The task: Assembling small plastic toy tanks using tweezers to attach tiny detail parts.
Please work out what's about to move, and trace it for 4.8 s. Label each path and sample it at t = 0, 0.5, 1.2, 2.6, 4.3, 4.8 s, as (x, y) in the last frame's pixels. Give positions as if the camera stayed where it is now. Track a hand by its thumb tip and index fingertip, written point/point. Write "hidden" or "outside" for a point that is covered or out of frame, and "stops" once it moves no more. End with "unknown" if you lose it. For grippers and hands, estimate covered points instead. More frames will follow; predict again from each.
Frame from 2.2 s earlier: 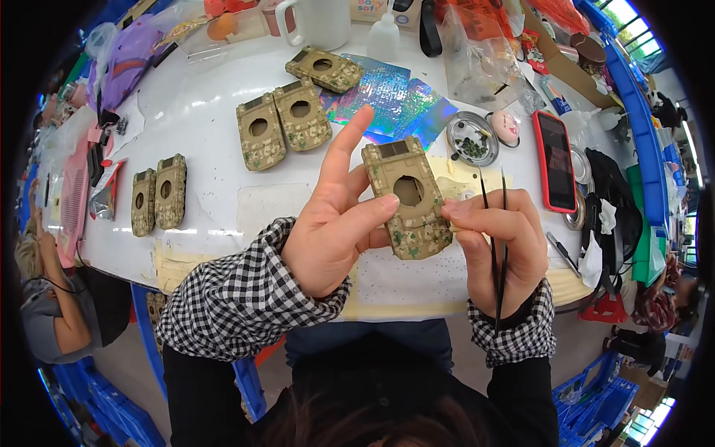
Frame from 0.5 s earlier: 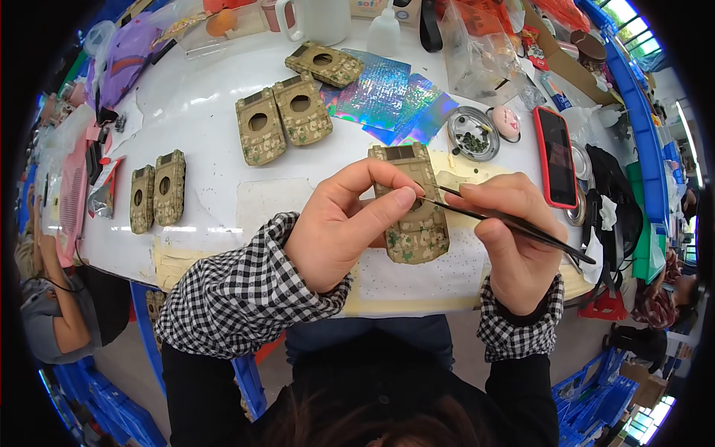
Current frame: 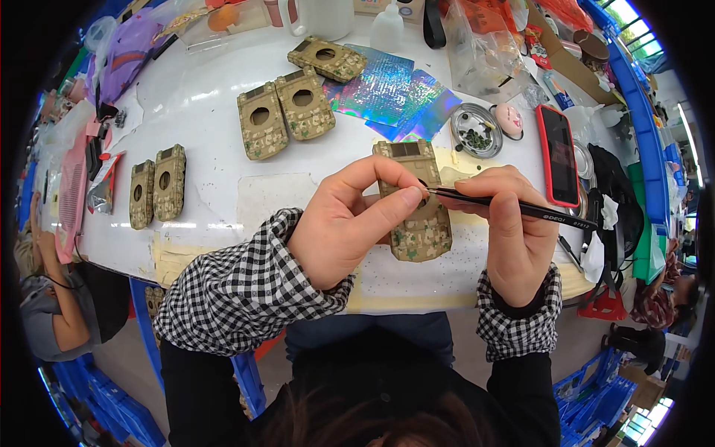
camouflage toy tank hull: (413, 202) (413, 201) (413, 201) (411, 286) (163, 281) (161, 283)
black tweezers: (509, 206) (508, 205) (507, 207) (564, 206) hidden hidden
left hand: (414, 193)/(414, 192) (414, 194)/(416, 191) (412, 196)/(422, 188) (410, 310)/(421, 302) (134, 292)/(143, 279) (132, 300)/(139, 287)
right hand: (495, 193)/(462, 184) (491, 193)/(460, 184) (494, 193)/(462, 187) (589, 221)/(543, 176) unknown

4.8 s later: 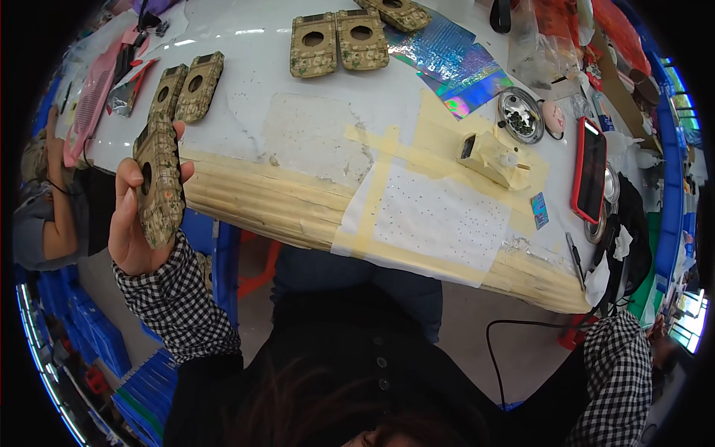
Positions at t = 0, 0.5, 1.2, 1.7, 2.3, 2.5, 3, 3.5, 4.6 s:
camouflage toy tank hull: (160, 182) (125, 197) (111, 224) (248, 242) (331, 154) (418, 112) (411, 103) (411, 111) (425, 114)
black tweezers: hidden hidden hidden hidden hidden hidden hidden (530, 289) (544, 213)
left hand: (124, 195)/(135, 182) (98, 215)/(107, 194) (87, 238)/(100, 221) (211, 248)/(234, 236) (286, 144)/(303, 139) (387, 83)/(400, 86) (387, 74)/(400, 90) (393, 86)/(399, 104) (407, 98)/(441, 82)

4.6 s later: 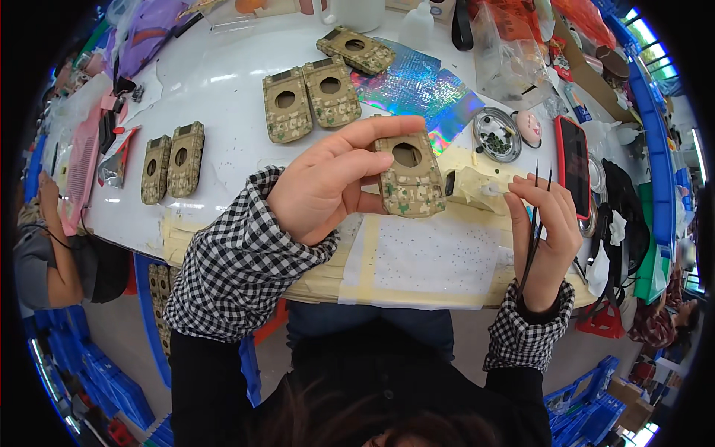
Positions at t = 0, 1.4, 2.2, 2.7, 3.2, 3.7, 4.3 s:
black tweezers: (533, 235) (526, 280) (458, 264) stops
left hand: (390, 156)/(420, 128) (377, 137)/(409, 122) stops
right hand: (512, 197)/(521, 189) (513, 307)/(524, 224) (419, 271)/(415, 261) stops

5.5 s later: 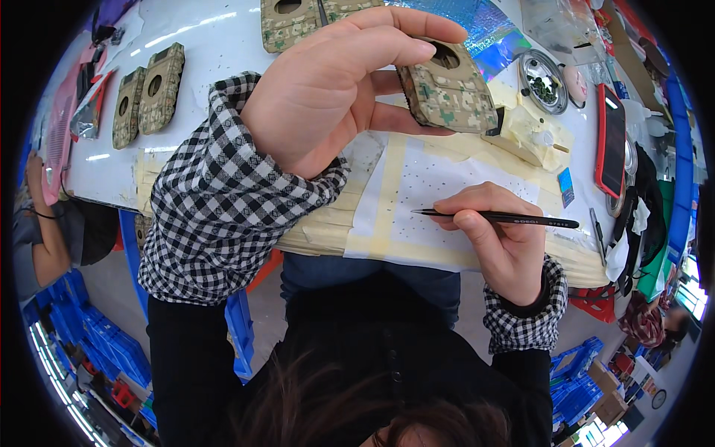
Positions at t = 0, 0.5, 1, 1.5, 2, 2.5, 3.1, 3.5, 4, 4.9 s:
camouflage toy tank hull: (447, 78) (447, 81) (448, 81) (447, 79) (454, 84) (457, 92) (456, 91) (455, 90) (453, 90) (449, 92)
black tweezers: (496, 217) (495, 216) (496, 216) (500, 231) (588, 204) (562, 194) (556, 198) (554, 198) (555, 200) (548, 200)
left hand: (424, 40)/(451, 38) (428, 42)/(452, 42) (426, 40)/(450, 41) (425, 40)/(449, 39) (431, 75)/(466, 48) (441, 99)/(472, 56) (438, 102)/(474, 57) (440, 102)/(475, 57) (438, 105)/(470, 62) (430, 111)/(465, 65)
right hand: (452, 216)/(444, 208) (450, 217)/(444, 209) (450, 214)/(444, 208) (456, 230)/(448, 218) (562, 187)/(539, 154) (509, 165)/(506, 135) (490, 165)/(501, 135) (488, 170)/(501, 135) (494, 170)/(500, 137) (485, 169)/(493, 141)

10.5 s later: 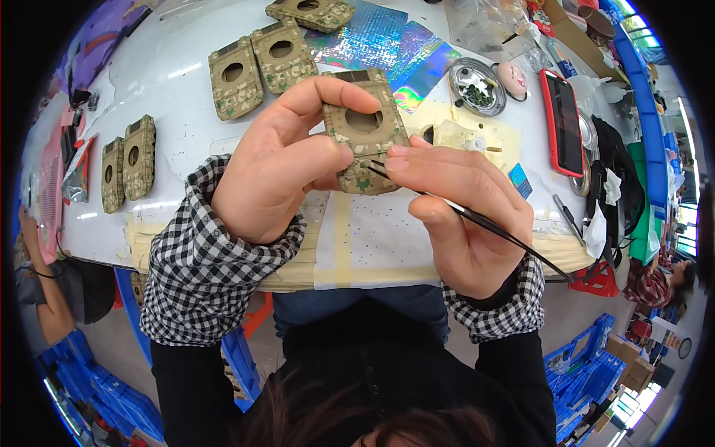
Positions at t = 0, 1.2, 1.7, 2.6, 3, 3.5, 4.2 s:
black tweezers: (470, 215) (467, 223) (467, 228) (467, 229) (467, 230) (479, 226) (546, 224)
left hand: (343, 150)/(367, 105) (352, 154)/(374, 110) (355, 152)/(371, 113) (357, 151)/(373, 112) (357, 152)/(375, 112) (356, 153)/(377, 113) (351, 148)/(380, 111)
right hand: (404, 207)/(402, 169) (396, 217)/(403, 170) (390, 216)/(397, 171) unknown

